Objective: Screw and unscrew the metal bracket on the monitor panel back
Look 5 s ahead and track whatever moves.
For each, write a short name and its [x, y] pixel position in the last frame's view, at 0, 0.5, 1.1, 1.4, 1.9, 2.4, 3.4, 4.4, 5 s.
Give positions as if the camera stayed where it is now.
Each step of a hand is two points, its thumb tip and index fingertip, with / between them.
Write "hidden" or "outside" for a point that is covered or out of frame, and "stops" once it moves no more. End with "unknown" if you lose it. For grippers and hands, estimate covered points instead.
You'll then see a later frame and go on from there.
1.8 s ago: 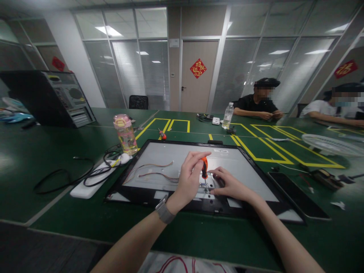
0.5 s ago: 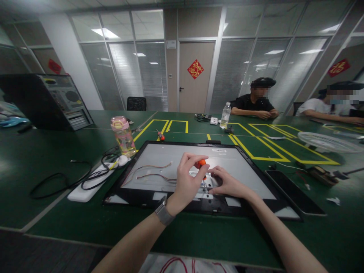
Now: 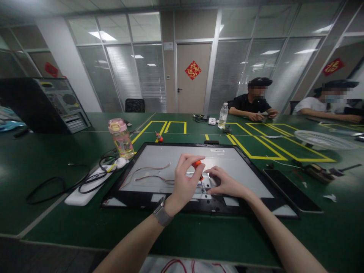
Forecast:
left hand: [200, 164]/[205, 158] [203, 165]/[203, 160] [201, 164]/[202, 158] [196, 162]/[201, 157] [198, 162]/[202, 158] [198, 161]/[201, 157] [195, 160]/[199, 155] [192, 159]/[198, 154] [202, 165]/[207, 159]

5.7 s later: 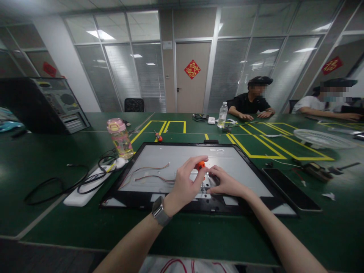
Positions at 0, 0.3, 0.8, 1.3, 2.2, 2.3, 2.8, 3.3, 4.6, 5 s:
left hand: [205, 168]/[209, 161] [201, 165]/[207, 157] [196, 163]/[204, 155] [200, 164]/[204, 157] [199, 163]/[203, 156] [199, 163]/[203, 156] [198, 162]/[201, 155] [195, 162]/[202, 155] stops

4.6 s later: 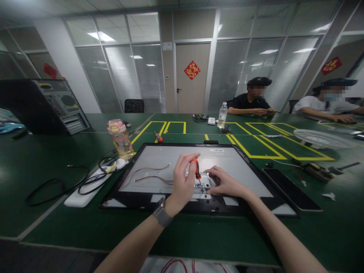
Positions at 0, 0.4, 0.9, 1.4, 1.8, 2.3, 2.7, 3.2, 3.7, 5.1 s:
orange and black screwdriver: [197, 171] [198, 172] [197, 171] [198, 172] [200, 173] [199, 174] [198, 174] [197, 173] [191, 163] [175, 165]
left hand: [194, 161]/[201, 156] [195, 162]/[202, 156] [193, 161]/[201, 156] [196, 162]/[202, 155] [199, 164]/[203, 155] [201, 165]/[204, 158] [200, 164]/[203, 157] [197, 164]/[201, 155] [191, 155]/[189, 143] [177, 156]/[171, 151]

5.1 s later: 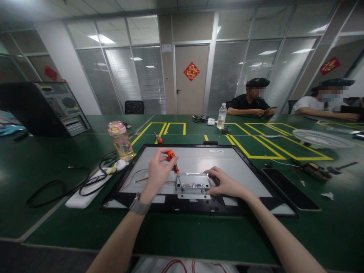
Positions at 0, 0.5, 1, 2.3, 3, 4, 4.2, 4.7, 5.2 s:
orange and black screwdriver: [175, 166] [175, 167] [178, 169] [179, 170] [181, 172] [178, 167] stops
left hand: [177, 157]/[171, 152] [177, 157]/[171, 152] [178, 160]/[176, 155] [178, 157]/[183, 154] [182, 162]/[187, 159] [177, 157]/[183, 152] stops

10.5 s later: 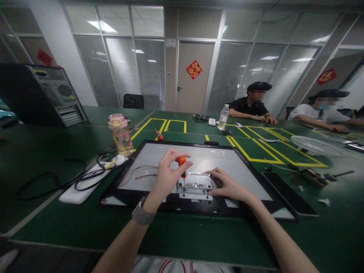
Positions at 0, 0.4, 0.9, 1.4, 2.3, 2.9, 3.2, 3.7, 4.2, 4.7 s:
left hand: [189, 160]/[191, 156] [185, 158]/[190, 157] [186, 158]/[190, 152] [188, 160]/[191, 153] [189, 160]/[191, 156] [186, 159]/[191, 155] [182, 157]/[190, 156] [184, 158]/[191, 155] stops

